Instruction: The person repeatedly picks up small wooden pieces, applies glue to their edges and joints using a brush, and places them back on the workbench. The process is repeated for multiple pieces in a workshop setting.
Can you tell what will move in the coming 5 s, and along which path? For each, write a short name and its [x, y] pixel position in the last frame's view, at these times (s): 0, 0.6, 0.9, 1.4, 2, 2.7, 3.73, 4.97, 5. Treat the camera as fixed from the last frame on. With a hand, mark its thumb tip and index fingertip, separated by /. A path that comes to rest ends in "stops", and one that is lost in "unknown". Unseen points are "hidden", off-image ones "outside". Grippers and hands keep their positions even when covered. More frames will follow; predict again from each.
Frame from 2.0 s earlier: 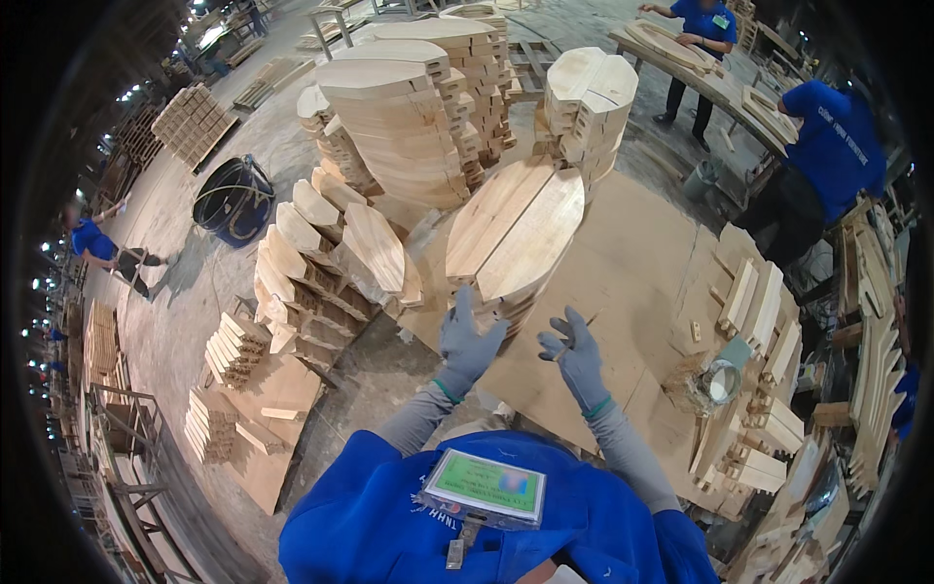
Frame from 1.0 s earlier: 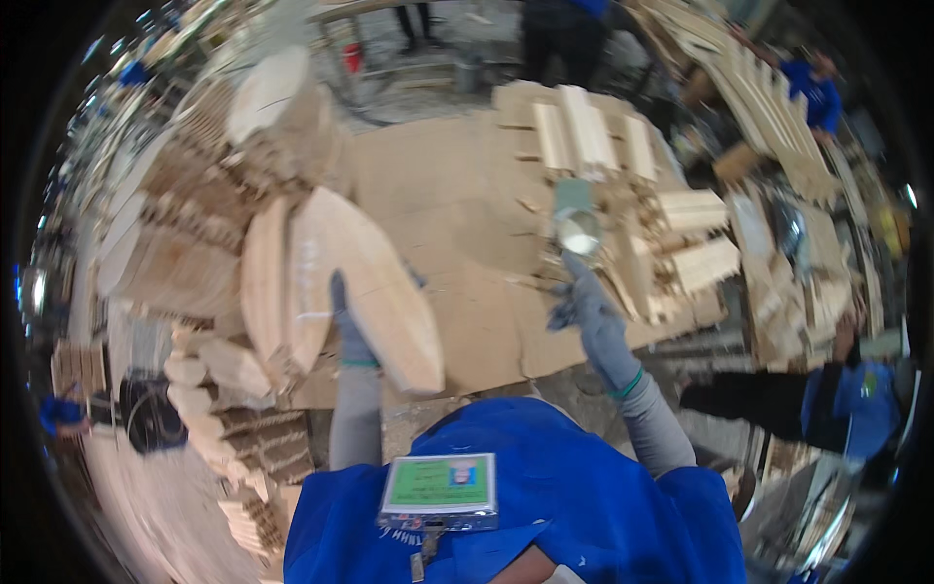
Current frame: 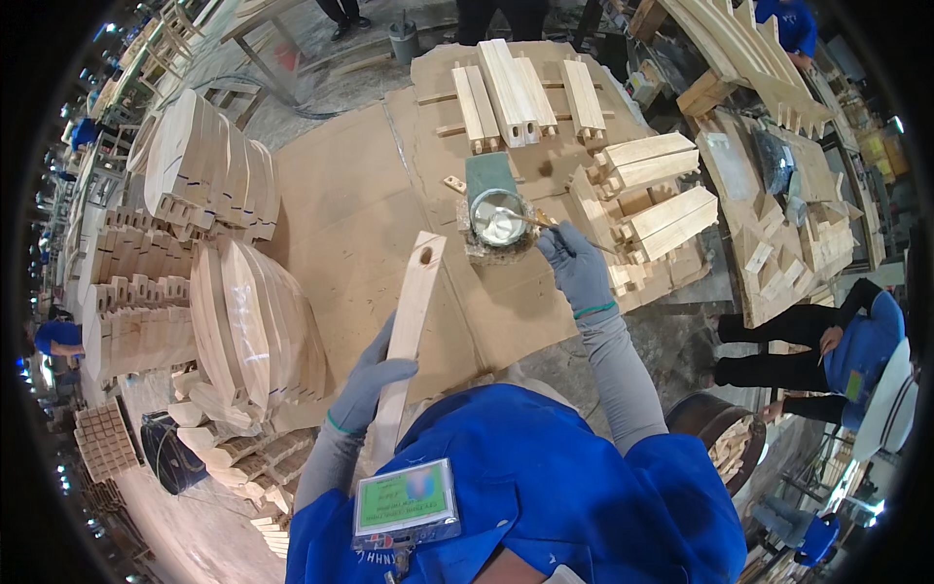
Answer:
thin wooden glue brush: [552, 228] [551, 249] [552, 261] [538, 268] [503, 243] [512, 249] [551, 222] [492, 347] [490, 354]
curved wooden piece with mortises: [404, 343] [439, 322] [433, 336] [424, 345] [412, 360] [397, 359] [360, 326] [393, 333] [394, 333]
left hand: [409, 367]/[409, 321] [436, 362]/[435, 301] [432, 374]/[429, 304] [424, 386]/[421, 313] [416, 400]/[407, 319] [402, 392]/[398, 320] [336, 286]/[377, 284] [442, 325]/[402, 252] [442, 326]/[403, 252]
right hand: [570, 227]/[561, 225] [576, 252]/[575, 254] [566, 270]/[568, 263] [558, 277]/[557, 273] [466, 270]/[489, 261] [485, 268]/[491, 256] [569, 221]/[560, 222] [528, 358]/[541, 348] [528, 363]/[541, 354]

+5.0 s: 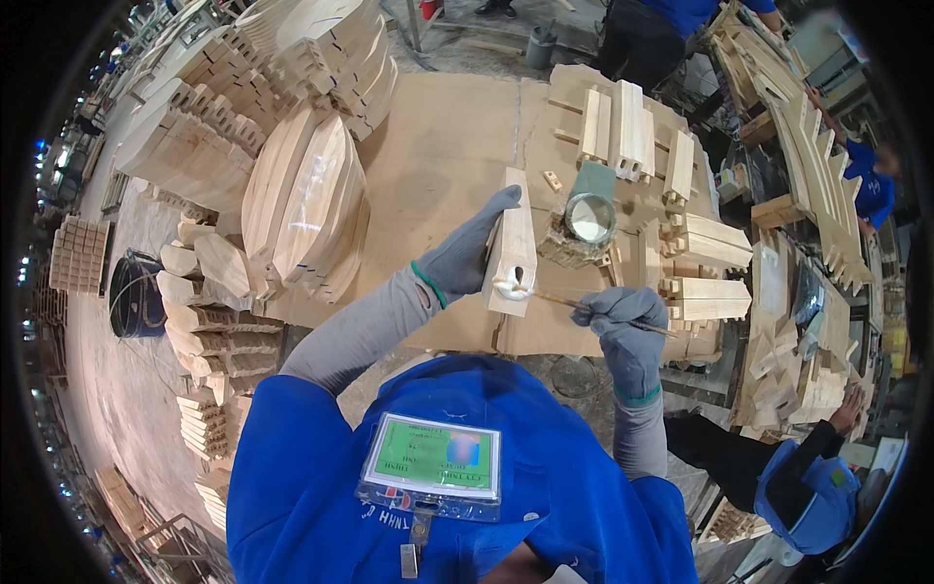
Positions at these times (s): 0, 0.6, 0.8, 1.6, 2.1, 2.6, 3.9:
thin wooden glue brush: [572, 304] [604, 249] [596, 262] [604, 333] [633, 299] [656, 305] [624, 240]
curved wooden piece with mortises: [512, 241] [508, 241] [505, 240] [488, 224] [464, 195] [495, 156] [501, 155]
curved wooden piece with mortises: [274, 182] [274, 182] [274, 182] [274, 182] [274, 182] [274, 182] [371, 225]
left hand: [518, 275]/[522, 195] [504, 192]/[531, 211] [498, 190]/[521, 208] [476, 182]/[494, 193] [449, 169]/[476, 174] [509, 160]/[491, 145] [365, 232]/[380, 222]
right hand: [600, 325]/[615, 320] [562, 268]/[575, 258] [552, 277]/[565, 268] [579, 323]/[575, 313] [645, 341]/[644, 335] [662, 330]/[663, 324] [638, 243]/[635, 239]

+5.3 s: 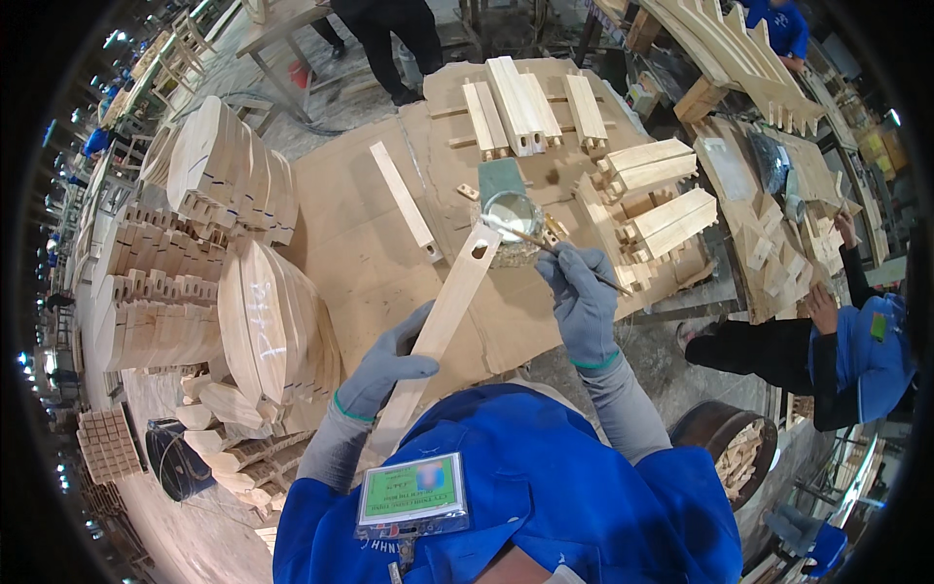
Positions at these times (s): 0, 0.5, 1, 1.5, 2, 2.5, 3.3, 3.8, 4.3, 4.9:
thin wooden glue brush: [552, 251] [549, 257] [540, 195] [538, 204] [554, 198] [559, 227] [554, 222] [505, 277] [509, 286] [524, 271]
curved wooden piece with mortises: [442, 324] [438, 331] [434, 332] [436, 341] [424, 333] [363, 318] [409, 258] [418, 269] [413, 271] [402, 269]
left hand: [436, 369]/[442, 307] [430, 378]/[434, 310] [426, 381]/[429, 315] [429, 389]/[430, 323] [418, 369]/[422, 318] [332, 276]/[386, 283] [390, 214]/[423, 213] [395, 224]/[426, 226] [391, 223]/[421, 231] [376, 226]/[406, 223]
right hand: [570, 262]/[567, 260] [567, 258]/[562, 258] [510, 222]/[522, 219] [502, 239]/[519, 238] [547, 213]/[545, 208] [546, 227]/[549, 226] [573, 230]/[574, 236] [533, 270]/[539, 269] [525, 299]/[538, 291] [534, 259]/[541, 254]

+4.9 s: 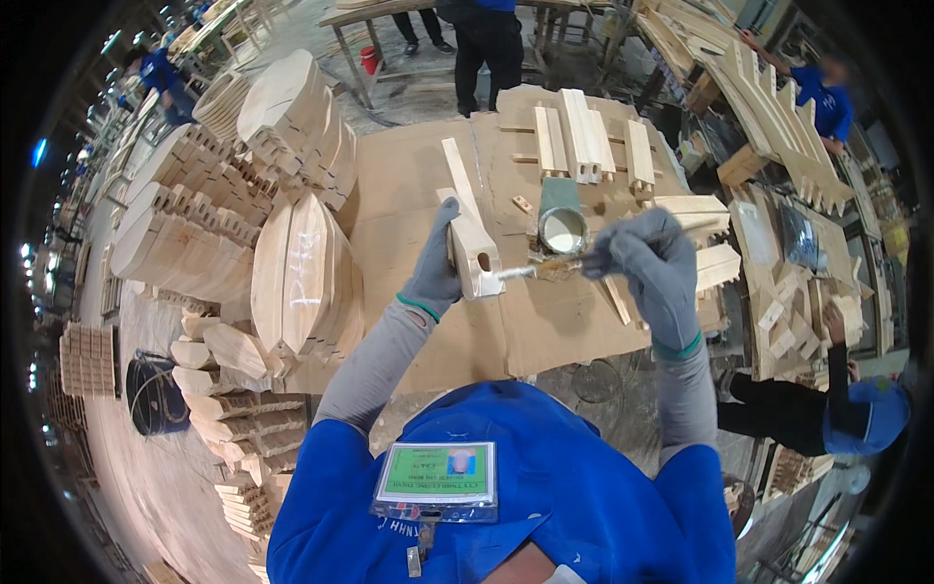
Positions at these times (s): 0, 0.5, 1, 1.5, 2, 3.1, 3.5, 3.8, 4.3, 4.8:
thin wooden glue brush: [598, 255] [561, 257] [581, 266] [556, 298] [612, 255] [651, 297] [603, 272] [583, 292] [585, 277] [649, 168]
curved wooden piece with mortises: [470, 245] [470, 246] [459, 238] [447, 233] [417, 213] [452, 199] stops
left hand: [455, 202]/[479, 208] [448, 208]/[462, 209] [432, 206]/[441, 207] [418, 202]/[424, 205] [403, 206]/[415, 202] [433, 248]/[413, 245] [449, 349]/[411, 301] [450, 351]/[412, 298] [447, 352]/[413, 296] [470, 325]/[430, 284]
right hand: [609, 247]/[613, 245] [523, 272]/[537, 263] [527, 276]/[544, 263] [540, 302]/[536, 293] [609, 265]/[612, 260] [630, 280]/[631, 261] [595, 281]/[591, 262] [559, 282]/[562, 262] [570, 282]/[570, 264] [625, 174]/[631, 152]

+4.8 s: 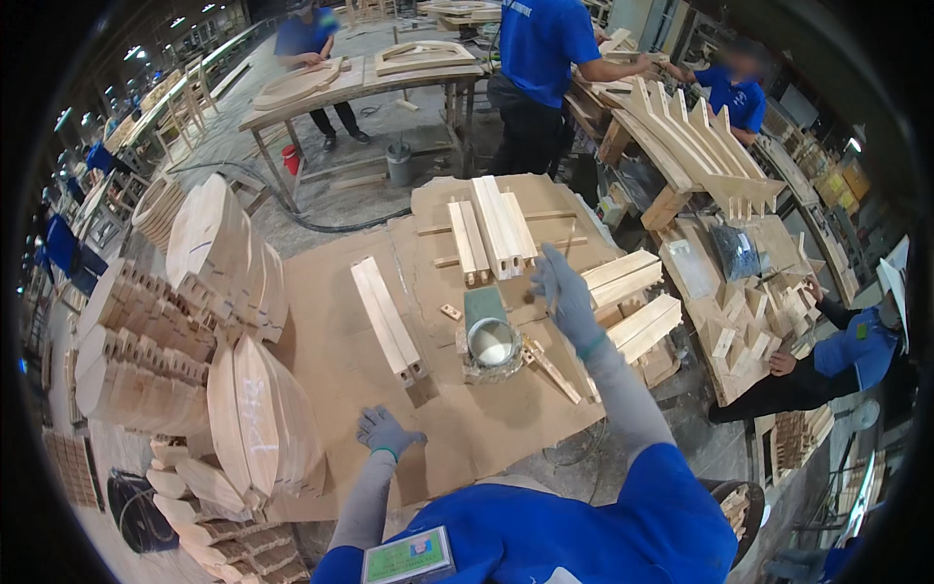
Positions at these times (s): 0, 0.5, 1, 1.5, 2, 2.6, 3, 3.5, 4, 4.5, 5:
thin wooden glue brush: [563, 263] [522, 204] [573, 199] [404, 248] [405, 259] [470, 198] [520, 196] [519, 221] [517, 260] [511, 331] [498, 400]
curved wooden piece with mortises: [391, 317] [391, 317] [391, 317] [391, 317] [402, 306] [463, 240] [514, 229] stops
curved wooden piece with mortises: [378, 323] [378, 323] [378, 323] [378, 323] [389, 312] [450, 244] [502, 232] stops
pair of curved wooden pieces with mortises: [496, 225] [499, 221] [556, 220] stops
pair of wooden pieces with tenons: [642, 328] [642, 328] [642, 328] [642, 328] [642, 328] [642, 328] [642, 328] [642, 328] [643, 335] [476, 369] [412, 384]
left hand: [424, 439]/[377, 407] [423, 443]/[371, 409] [424, 442]/[368, 409] [422, 444]/[371, 413] [427, 442]/[375, 412] [426, 443]/[372, 412] [425, 443]/[369, 411] [425, 439]/[369, 402] [413, 409]/[369, 385] [427, 352]/[476, 342] [365, 372]/[393, 347]
right hand: [540, 276]/[543, 249] [483, 231]/[506, 207] [539, 224]/[560, 203] [381, 295]/[394, 259] [372, 302]/[393, 268] [438, 234]/[459, 210] [490, 222]/[509, 203] [600, 257]/[628, 237] [636, 312]/[674, 319] [462, 367]/[520, 305] [455, 442]/[465, 393]

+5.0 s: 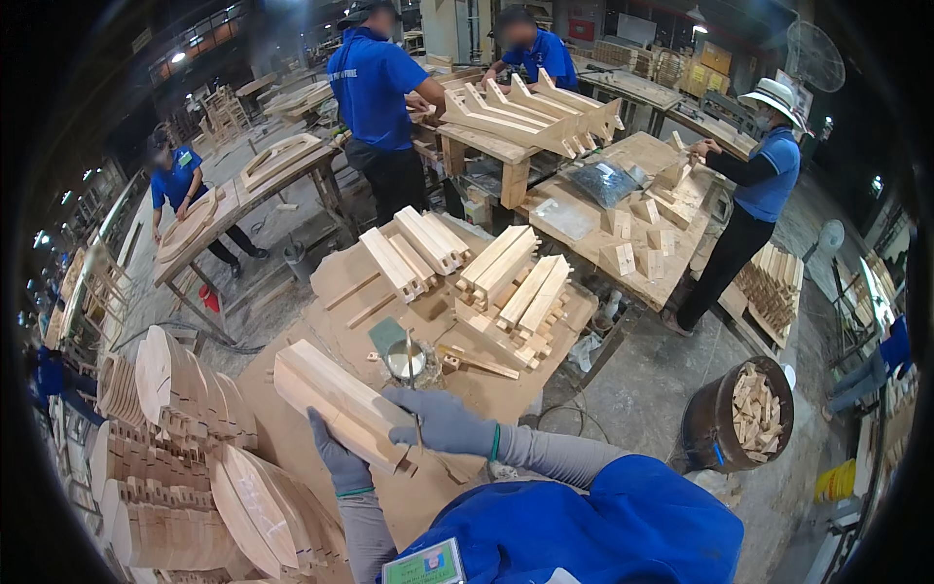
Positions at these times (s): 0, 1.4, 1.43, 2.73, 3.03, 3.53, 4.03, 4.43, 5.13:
thin wooden glue brush: [413, 387] [427, 393] [427, 394] [448, 340] [438, 349] [475, 355] [409, 381] [397, 402] [402, 395]
pair of wooden pieces with tenons: [344, 404] [402, 423] [402, 423] [356, 442] [359, 452] [362, 448] [381, 428] [378, 431] [375, 436]
left hand: [310, 411]/[326, 387] [411, 457]/[380, 421] [410, 455]/[368, 419] [388, 478]/[333, 459] [391, 489]/[335, 472] [391, 485]/[338, 468] [407, 472]/[355, 449] [409, 478]/[350, 455] [402, 483]/[343, 456]
right hand: [395, 435]/[387, 394] [392, 415]/[385, 377] [392, 415]/[385, 377] [455, 333]/[448, 333] [442, 345]/[440, 344] [459, 352]/[457, 354] [412, 379]/[412, 375] [400, 401]/[396, 398] [409, 397]/[408, 393]

